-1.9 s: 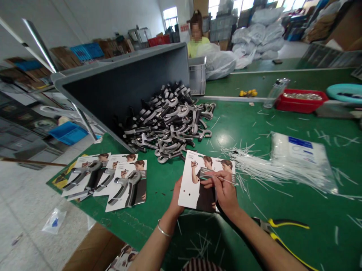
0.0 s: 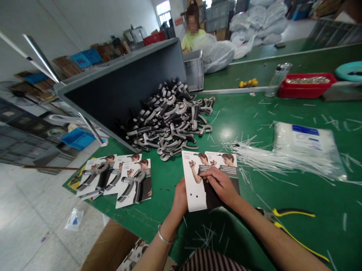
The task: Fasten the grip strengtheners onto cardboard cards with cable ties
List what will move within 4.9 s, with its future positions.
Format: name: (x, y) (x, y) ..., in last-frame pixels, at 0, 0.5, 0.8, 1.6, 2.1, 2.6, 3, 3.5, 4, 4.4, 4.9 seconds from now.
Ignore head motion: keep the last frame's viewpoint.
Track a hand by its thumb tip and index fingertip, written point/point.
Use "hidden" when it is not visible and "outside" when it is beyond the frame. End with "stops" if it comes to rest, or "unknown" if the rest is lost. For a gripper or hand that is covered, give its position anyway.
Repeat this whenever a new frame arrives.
printed cardboard card: (201, 181) (197, 181) (205, 183) (206, 177) (205, 177) (208, 187) (205, 189) (206, 186) (208, 181) (213, 186) (212, 189)
white cable tie: hidden hidden hidden hidden (278, 186) (245, 182) (227, 182) (213, 160) (204, 165) (203, 164) (200, 169)
left hand: (195, 184)/(197, 185) (188, 179)/(188, 172) (201, 184)/(198, 174) (189, 180)/(187, 171) (189, 179)/(188, 171) (185, 180)/(186, 176) (184, 178)/(185, 175) (188, 173)/(191, 169) (194, 167)/(195, 163) (197, 179)/(198, 172) (187, 193)/(193, 191)
right hand: (208, 176)/(201, 177) (203, 177)/(202, 179) (248, 177)/(244, 176) (273, 173)/(273, 176) (269, 173)/(268, 175) (244, 174)/(242, 176) (226, 171)/(224, 176) (215, 159)/(214, 159) (203, 166)/(200, 167) (204, 165)/(204, 167) (202, 169)/(202, 169)

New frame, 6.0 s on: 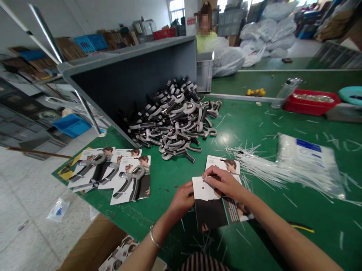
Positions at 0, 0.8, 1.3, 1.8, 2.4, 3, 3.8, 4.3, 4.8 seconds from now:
printed cardboard card: (219, 202) (219, 200) (222, 188) (218, 193) (224, 189) stops
white cable tie: (204, 179) (202, 181) (204, 179) (205, 188) (213, 198) hidden hidden hidden hidden
gray and black grip strengthener: (186, 144) (186, 144) (186, 144) (184, 146) (199, 144) (221, 180) (223, 183) (226, 187) (227, 187)
left hand: (200, 193)/(208, 191) (196, 185)/(198, 176) (194, 176)/(193, 174) (201, 189)/(196, 181) (193, 189)/(193, 184) (205, 176)/(208, 170) (211, 180)/(216, 177) (213, 185)/(216, 181) (224, 179)/(227, 179)
right hand: (206, 178)/(204, 179) (203, 183)/(203, 181) (210, 179)/(208, 179) (191, 156)/(187, 154) (213, 147)/(210, 146) (235, 185)/(230, 193) (228, 188)/(226, 169) (232, 192)/(227, 174) (226, 187)/(225, 188)

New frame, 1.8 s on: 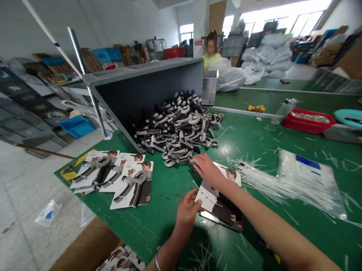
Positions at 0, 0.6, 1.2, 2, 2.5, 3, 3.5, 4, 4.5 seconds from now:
printed cardboard card: (219, 203) (227, 199) stops
white cable tie: (206, 198) (215, 209) hidden hidden hidden hidden hidden hidden hidden
gray and black grip strengthener: (188, 155) (203, 153) (223, 190) (225, 193) (228, 197) stops
left hand: (203, 199)/(197, 190) (195, 198)/(194, 193) (207, 186)/(210, 180) (213, 190)/(217, 187) (215, 195)/(218, 192) (226, 190)/(228, 190) (224, 190)/(226, 191) stops
right hand: (194, 165)/(190, 162) (216, 157)/(213, 156) (237, 196)/(231, 205) (230, 199)/(228, 180) (234, 203)/(229, 185) (227, 198)/(226, 200) (227, 198)/(227, 202) (226, 198)/(227, 203) (225, 198)/(226, 204)

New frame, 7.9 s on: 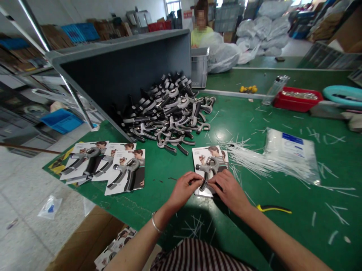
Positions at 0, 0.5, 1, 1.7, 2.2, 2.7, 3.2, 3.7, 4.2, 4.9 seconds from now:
yellow and black cutting pliers: (262, 213) (262, 213) (262, 213) (262, 213) (262, 213) (260, 213) (234, 195) (234, 190) (232, 185) (229, 181)
left hand: (202, 182)/(204, 182) (203, 183)/(205, 184) (203, 184)/(205, 185) (207, 185)/(206, 190) (203, 186)/(202, 183) (203, 169)/(204, 174) (206, 175)/(204, 170) (206, 175)/(204, 170) (207, 176)/(206, 171) (204, 167)/(206, 170)
right hand: (210, 183)/(209, 185) (208, 184)/(208, 186) (208, 184)/(210, 188) (208, 187)/(210, 189) (209, 181)/(208, 185) (269, 226)/(264, 203) (244, 207)/(229, 194) (242, 196)/(237, 205) (238, 187)/(232, 198) (244, 183)/(224, 171)

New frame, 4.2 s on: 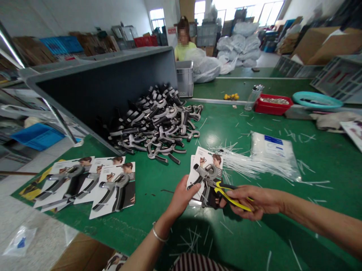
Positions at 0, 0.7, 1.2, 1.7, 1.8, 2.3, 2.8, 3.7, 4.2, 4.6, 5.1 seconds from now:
printed cardboard card: (204, 177) (207, 181) (208, 182) (130, 192) (108, 200) (112, 200) stops
gray and black grip strengthener: (205, 176) (207, 179) (208, 179) (129, 193) (107, 202) stops
yellow and black cutting pliers: (223, 191) (220, 187) (213, 189) (241, 210) (245, 208) (242, 206) stops
printed cardboard card: hidden hidden hidden (208, 181) (208, 181) (208, 181) (205, 178) (196, 179) (184, 180) (184, 180) (187, 182)
white cable tie: hidden hidden hidden hidden hidden hidden (242, 167) (235, 170) (203, 173) (203, 175) (194, 178)
left hand: (199, 184)/(198, 179) (195, 176)/(198, 178) (196, 178)/(198, 179) (109, 203)/(113, 202) (91, 209)/(83, 204) (198, 180)/(193, 169) (193, 177)/(189, 169) (187, 178)/(184, 171) (170, 178)/(178, 176) unknown
right hand: (228, 193)/(224, 205) (235, 187)/(215, 178) (225, 190)/(209, 178) (248, 221)/(243, 198) (250, 223)/(247, 198) (237, 169)/(237, 170) (242, 163)/(242, 167) (236, 163)/(234, 165) (199, 174)/(199, 174) (199, 175)/(197, 175) (193, 178)/(191, 180)

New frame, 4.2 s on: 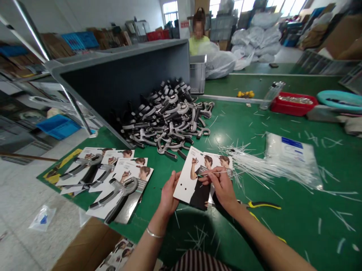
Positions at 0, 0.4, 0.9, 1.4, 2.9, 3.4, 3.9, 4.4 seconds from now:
printed cardboard card: (195, 178) (194, 178) (197, 181) (199, 183) (197, 178) (195, 177) (200, 180) (206, 178)
white cable tie: (215, 172) (214, 174) (205, 177) (202, 180) (200, 179) (198, 178) (205, 177) hidden
right hand: (211, 173)/(210, 173) (210, 174)/(208, 174) (204, 177)/(201, 178) (204, 181)/(202, 180) (204, 182)/(200, 179) (202, 182)/(199, 180) (207, 181)/(205, 182) (242, 175)/(239, 175)

